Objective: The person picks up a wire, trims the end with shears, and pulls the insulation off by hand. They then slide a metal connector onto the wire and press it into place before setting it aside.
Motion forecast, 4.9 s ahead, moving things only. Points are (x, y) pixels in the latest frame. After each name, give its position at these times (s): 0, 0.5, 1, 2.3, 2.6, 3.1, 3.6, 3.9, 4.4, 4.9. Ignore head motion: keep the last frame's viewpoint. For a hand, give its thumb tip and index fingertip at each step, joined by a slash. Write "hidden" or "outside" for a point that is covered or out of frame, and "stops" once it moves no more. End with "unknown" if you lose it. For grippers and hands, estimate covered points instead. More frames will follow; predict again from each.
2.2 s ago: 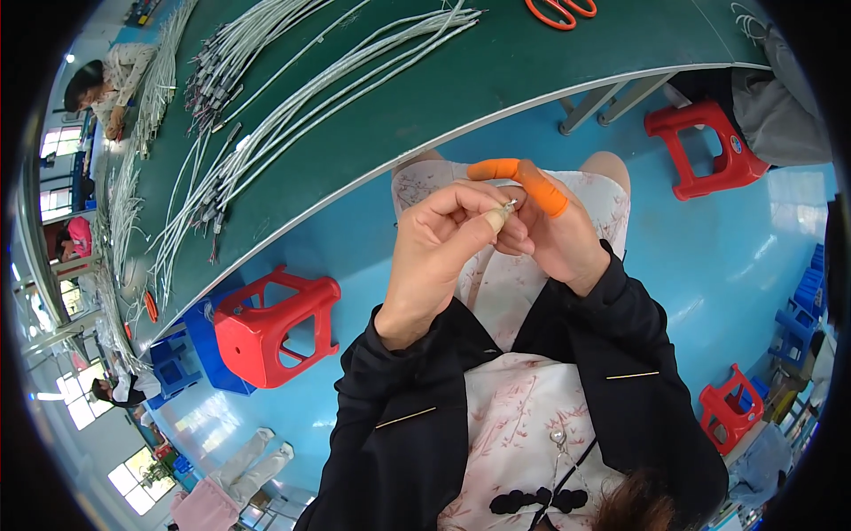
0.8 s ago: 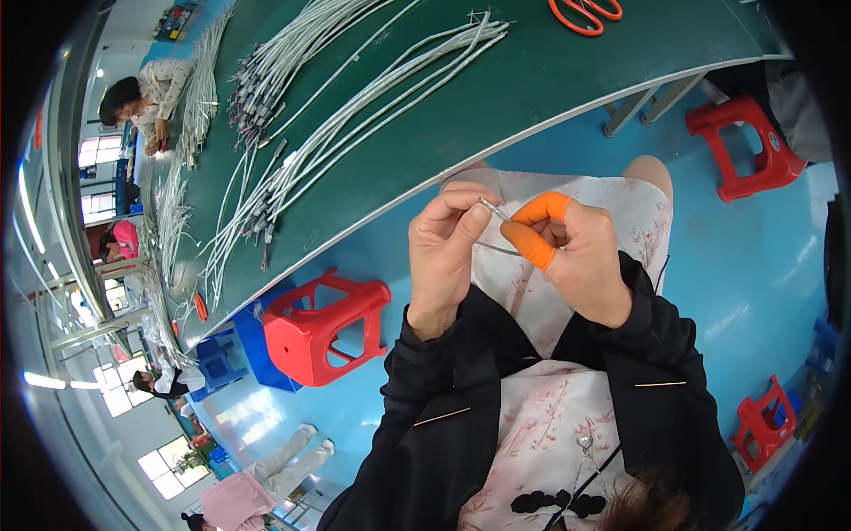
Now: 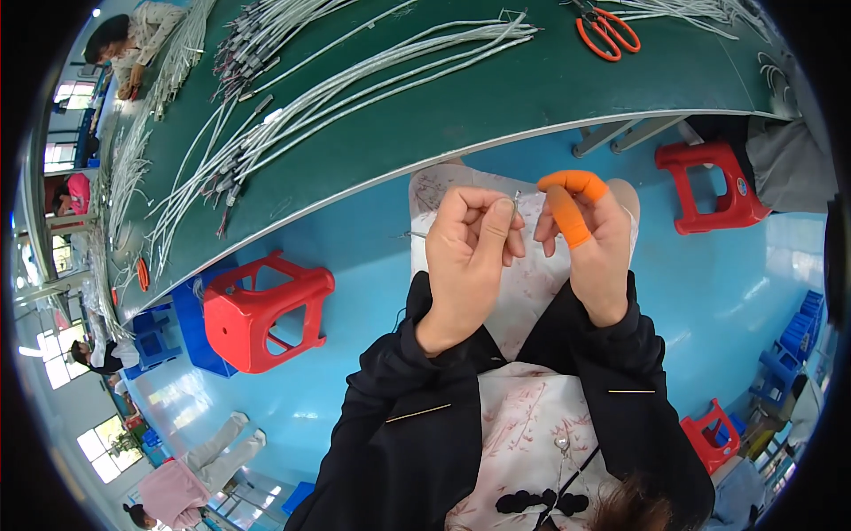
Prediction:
thin grey-white wire: (515, 204) (523, 216) (524, 213) hidden (452, 169) (475, 160) (462, 169) (478, 170) (497, 200) (493, 208)
orange-handled shears: (601, 27) (601, 27) (601, 27) (601, 27) (592, 19) (606, 42) (629, 5) (596, 187) (557, 228) (556, 227)
left hand: (503, 205)/(506, 206) (508, 206)/(513, 214) (512, 207)/(514, 212) (465, 166)/(466, 166) (443, 176)/(446, 175) (456, 165)/(459, 165) (453, 175)/(453, 171) (468, 180)/(465, 176) (488, 206)/(483, 199) (486, 213)/(478, 206)
right hand: (553, 197)/(545, 189) (540, 209)/(528, 203) (540, 208)/(528, 200) (625, 33)/(634, 33) (605, 27)/(618, 11) (623, 60)/(635, 52) (629, 21)/(623, 12) (582, 196)/(575, 172) (545, 259)/(556, 222) (544, 257)/(551, 211)

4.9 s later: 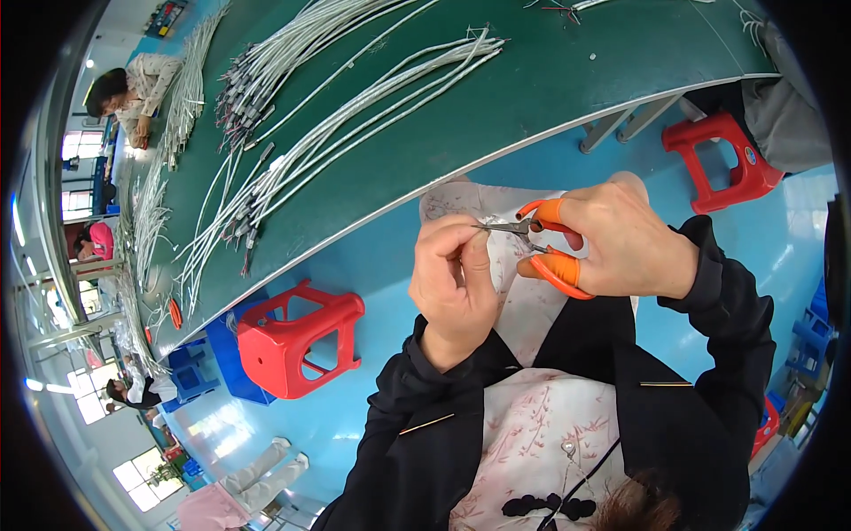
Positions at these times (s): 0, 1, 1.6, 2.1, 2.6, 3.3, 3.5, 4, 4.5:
thin grey-white wire: (481, 228) (486, 222) (484, 224) (484, 234) (485, 231) (477, 211) (484, 213) (490, 214) (505, 220)
orange-handled shears: (539, 240) (549, 231) (547, 235) (537, 243) (549, 228) (551, 32) stops
left hand: (475, 234)/(467, 228) (471, 231)/(473, 229) (472, 229)/(465, 225) (484, 236)/(473, 234) (468, 237)/(470, 234) (464, 221)/(456, 218) (475, 222)/(466, 218) (477, 218)/(476, 219) (490, 220)/(490, 221)
right hand: (538, 268)/(542, 222) (549, 259)/(549, 221) (551, 267)/(559, 230) (550, 263)/(562, 237) (560, 242)/(569, 210) (513, 195)/(498, 173) (503, 219)/(490, 198) (503, 213)/(492, 203) (520, 220)/(512, 210)

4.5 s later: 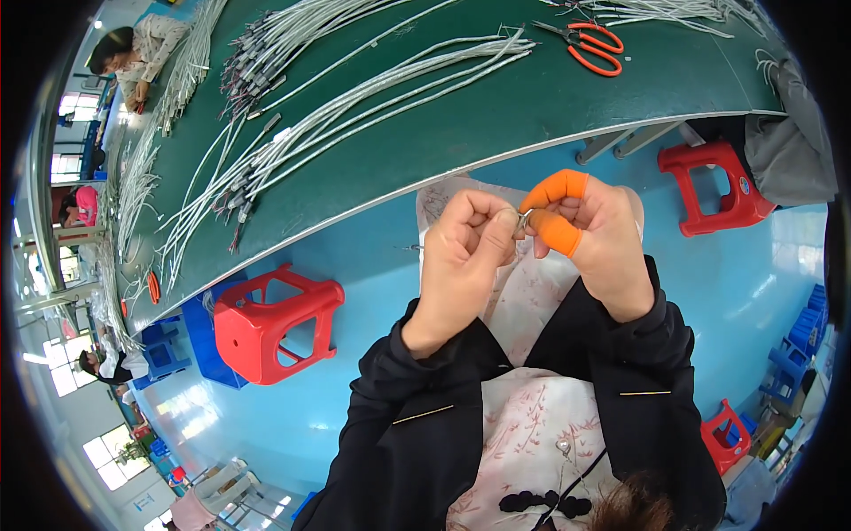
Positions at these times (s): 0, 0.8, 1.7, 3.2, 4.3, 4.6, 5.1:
left hand: (506, 216)/(506, 216) (499, 210)/(503, 209) (497, 202)/(505, 209) (506, 210)/(501, 209) (504, 212)/(519, 222) (504, 211)/(523, 222) (515, 217)/(519, 216)
right hand: (536, 219)/(529, 208) (534, 220)/(527, 204) (530, 213)/(521, 201) (538, 222)/(525, 196) (553, 222)/(538, 193) (544, 223)/(528, 202) (554, 206)/(544, 189)

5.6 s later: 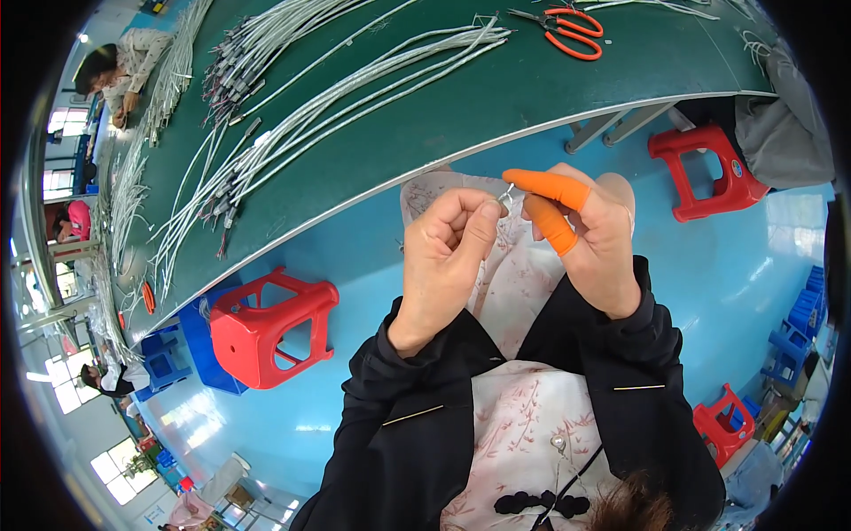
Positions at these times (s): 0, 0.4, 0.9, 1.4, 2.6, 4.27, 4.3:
thin grey-white wire: (505, 198) (500, 200) (507, 205) (504, 195) (472, 167) (483, 194) (484, 194)
orange-handled shears: (564, 29) (564, 29) (564, 29) (564, 29) (585, 32) (546, 214) (547, 213)
left hand: (492, 211)/(501, 214) (492, 207)/(499, 212) (498, 212)/(506, 217) (490, 201)/(503, 209) (463, 179)/(481, 183) (475, 203)/(489, 195) (475, 204)/(490, 197)
right hand: (532, 208)/(519, 178) (538, 215)/(518, 184) (535, 222)/(516, 186) (543, 200)/(525, 165) (600, 55)/(593, 28) (559, 235)/(554, 184) (560, 234)/(555, 183)

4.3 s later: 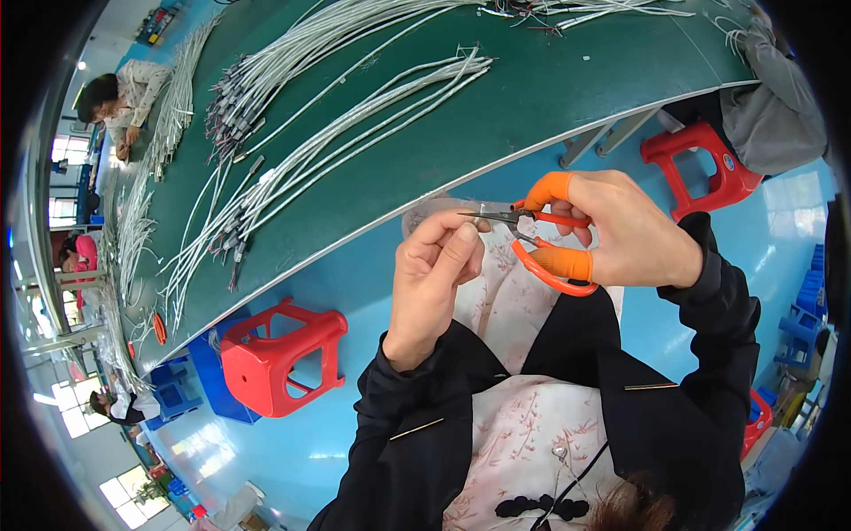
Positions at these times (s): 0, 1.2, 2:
thin grey-white wire: (476, 220) (464, 235) (479, 227)
orange-handled shears: (535, 234) (549, 209) (541, 66)
left hand: (469, 230)/(482, 223) (453, 233)/(477, 237) (466, 232)/(487, 242)
right hand: (550, 252)/(542, 205) (560, 230)/(550, 196) (527, 175)/(513, 154)

